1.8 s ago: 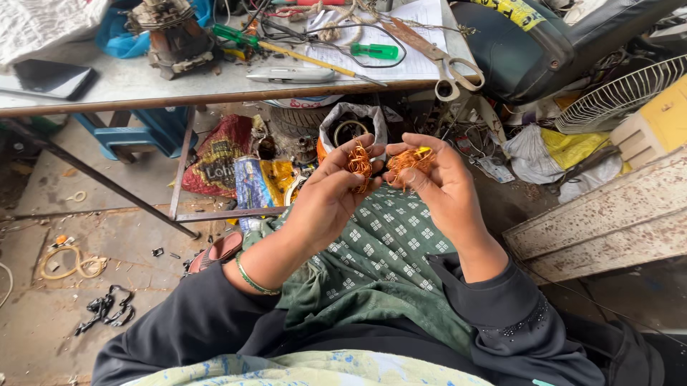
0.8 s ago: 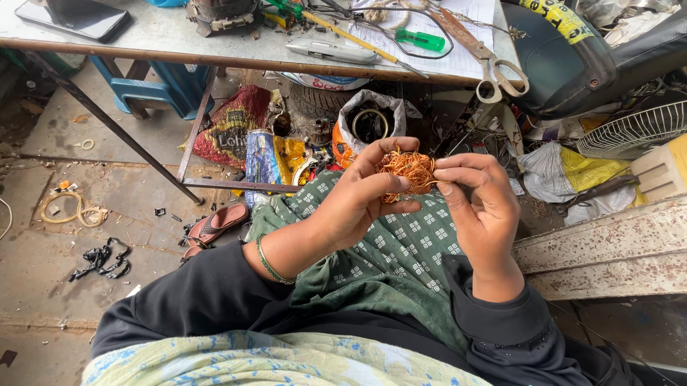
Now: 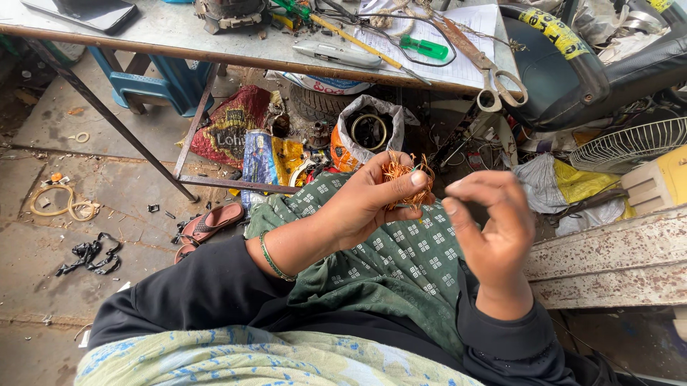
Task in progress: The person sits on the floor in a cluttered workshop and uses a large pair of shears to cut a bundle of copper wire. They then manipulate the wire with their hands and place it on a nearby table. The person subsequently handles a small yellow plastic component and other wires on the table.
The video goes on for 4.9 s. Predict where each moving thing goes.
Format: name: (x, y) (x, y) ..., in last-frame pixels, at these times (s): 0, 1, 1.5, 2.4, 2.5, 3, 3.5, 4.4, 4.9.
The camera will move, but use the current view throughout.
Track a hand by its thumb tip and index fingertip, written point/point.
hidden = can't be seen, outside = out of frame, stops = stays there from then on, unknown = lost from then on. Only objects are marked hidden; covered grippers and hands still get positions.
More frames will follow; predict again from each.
tangled copper wire bundle: (408, 178) (417, 190) (412, 187) (404, 193) (404, 193) (402, 191) (402, 193) (393, 181) (373, 178)
left hand: (416, 175)/(415, 168) (426, 198)/(433, 172) (425, 192)/(426, 171) (426, 216)/(432, 187) (425, 216)/(430, 192) (419, 210)/(424, 186) (416, 211)/(424, 183) (408, 193)/(415, 166) (387, 195)/(395, 163)
right hand: (446, 197)/(455, 188) (450, 198)/(463, 198) (438, 210)/(443, 201) (455, 205)/(453, 196) (454, 208)/(453, 198) (440, 216)/(446, 213) (439, 207)/(440, 201) (449, 205)/(450, 191) (477, 149)/(479, 139)

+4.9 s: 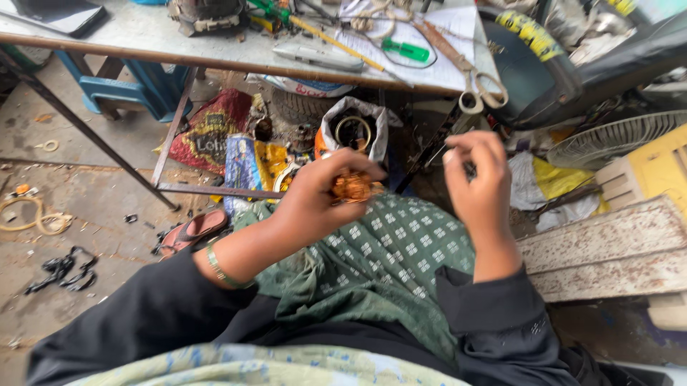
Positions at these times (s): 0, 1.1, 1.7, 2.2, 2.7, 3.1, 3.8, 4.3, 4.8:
tangled copper wire bundle: (351, 187) (296, 150) (307, 165) (325, 189) (326, 189) (329, 187) (327, 190) (327, 185) (329, 183)
large rusty shears: (464, 66) (458, 108) (377, 182) (361, 220) (356, 223) (355, 222) (348, 220) (353, 217) (356, 215)
left hand: (365, 203)/(372, 171) (319, 161)/(311, 138) (319, 179)/(332, 157) (329, 219)/(349, 199) (324, 220)/(349, 199) (330, 215)/(335, 211) (331, 208)/(341, 206) (327, 206)/(346, 195) (328, 202)/(345, 194)
right hand: (451, 156)/(453, 146) (457, 118)/(455, 122) (382, 234)/(407, 175) (377, 247)/(411, 201) (376, 250)/(411, 209) (370, 254)/(406, 220) (362, 264)/(391, 218) (358, 261)/(390, 222) (356, 260)/(385, 220)

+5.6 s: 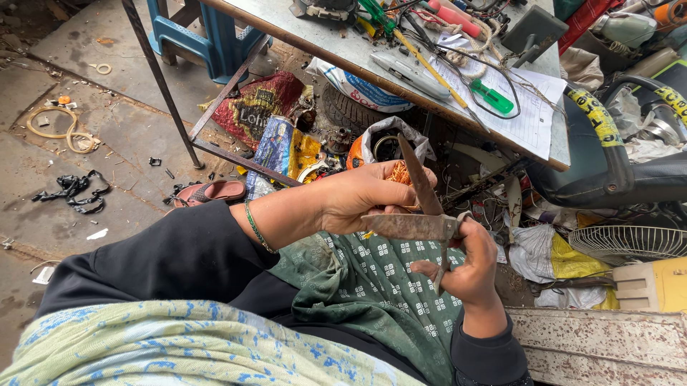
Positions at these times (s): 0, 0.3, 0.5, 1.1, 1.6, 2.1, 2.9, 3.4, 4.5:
tangled copper wire bundle: (401, 175) (397, 173) (395, 174) (346, 110) (398, 179) (410, 217) (409, 217) (384, 174) (398, 214)
large rusty shears: (441, 226) (442, 222) (443, 222) (412, 254) (391, 265) stops
left hand: (417, 196)/(432, 184) (410, 201)/(426, 186) (414, 208)/(418, 200) (364, 123)/(352, 98) (405, 197)/(417, 166) (407, 233)/(430, 201) (407, 234)/(429, 202) (403, 176)/(397, 173) (427, 222)/(422, 221)
right hand: (410, 269)/(447, 233) (411, 264)/(455, 233) (416, 264)/(458, 231) (425, 296)/(433, 261) (427, 262)/(428, 235) (426, 230)/(434, 220) (415, 239)/(422, 232) (400, 243)/(425, 217) (445, 237)/(452, 213)

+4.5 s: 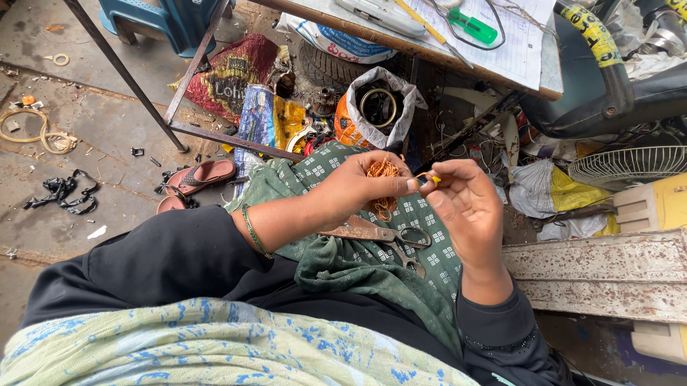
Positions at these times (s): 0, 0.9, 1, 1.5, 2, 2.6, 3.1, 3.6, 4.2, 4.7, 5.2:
tangled copper wire bundle: (382, 180) (379, 174) (381, 174) (391, 192) (388, 188) (354, 157) (357, 175) (375, 200) (368, 183) (363, 176) (353, 161)
left hand: (413, 185)/(409, 183) (403, 190)/(404, 187) (406, 194)/(405, 190) (391, 202)/(403, 196) (377, 200)/(397, 187) (378, 173)/(375, 168) (382, 195)/(383, 189) (389, 227)/(388, 215) (389, 206)/(384, 200) (384, 198)/(381, 193) (376, 180)/(372, 178)
right hand: (433, 197)/(438, 171) (457, 192)/(457, 183) (447, 198)/(453, 184) (422, 203)/(429, 197) (422, 202)/(432, 197) (407, 245)/(399, 224) (423, 214)/(421, 200) (411, 218)/(412, 217) (406, 249)/(403, 223) (411, 241)/(400, 224) (417, 253)/(416, 233)

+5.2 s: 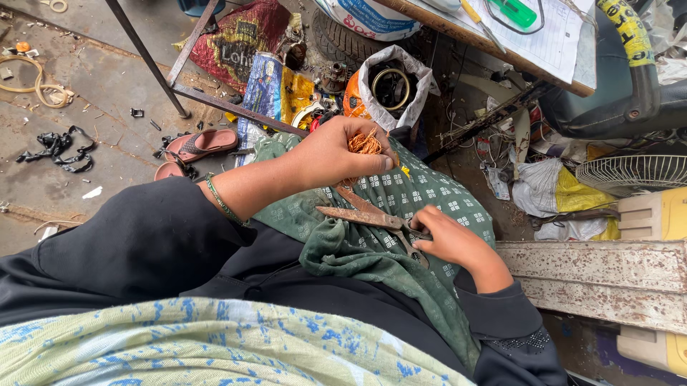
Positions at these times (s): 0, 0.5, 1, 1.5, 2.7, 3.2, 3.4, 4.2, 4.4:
tangled copper wire bundle: (365, 145) (359, 131) (356, 137) (371, 162) (368, 156) (368, 156) (368, 156) (372, 158) (375, 161)
large rusty shears: (389, 221) (395, 224) (453, 199) (435, 213) (423, 209) (422, 207) (423, 207) (416, 212) (412, 210)
left hand: (388, 168)/(382, 164) (384, 145)/(379, 143) (386, 150)/(383, 149) (400, 179)/(393, 177) (400, 163)/(390, 169) (396, 161)/(390, 165) (396, 161)/(389, 166) (399, 171)/(392, 170) (403, 173)/(395, 174)
right hand: (415, 245)/(416, 225) (420, 260)/(418, 236) (504, 254)/(447, 228) (478, 285)/(430, 231) (443, 284)/(426, 237) (433, 281)/(425, 237) (430, 279)/(427, 238) (463, 270)/(418, 242) (445, 270)/(413, 238)

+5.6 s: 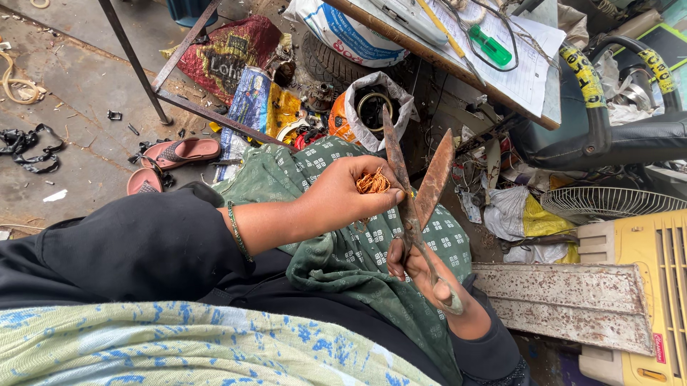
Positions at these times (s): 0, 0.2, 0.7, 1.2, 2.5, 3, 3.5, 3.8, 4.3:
tangled copper wire bundle: (372, 183) (372, 183) (375, 185) (373, 184) (360, 159) (359, 151) (362, 150) (361, 147) (366, 162)
large rusty shears: (413, 226) (411, 226) (411, 227) (410, 230) (424, 237) (427, 236) (419, 228) (421, 228) (415, 224)
left hand: (400, 197)/(394, 198) (400, 196)/(393, 196) (401, 200)/(393, 201) (399, 200)/(391, 201) (393, 174)/(387, 172) (391, 162)/(391, 162) (391, 165)/(384, 160) (385, 160)/(378, 154) (382, 177)/(376, 163)
right hand: (447, 287)/(395, 258) (440, 289)/(395, 250) (437, 291)/(395, 256) (428, 289)/(395, 254) (441, 305)/(410, 258) (439, 305)/(411, 253) (434, 292)/(404, 252) (430, 292)/(408, 249) (423, 287)/(407, 249)

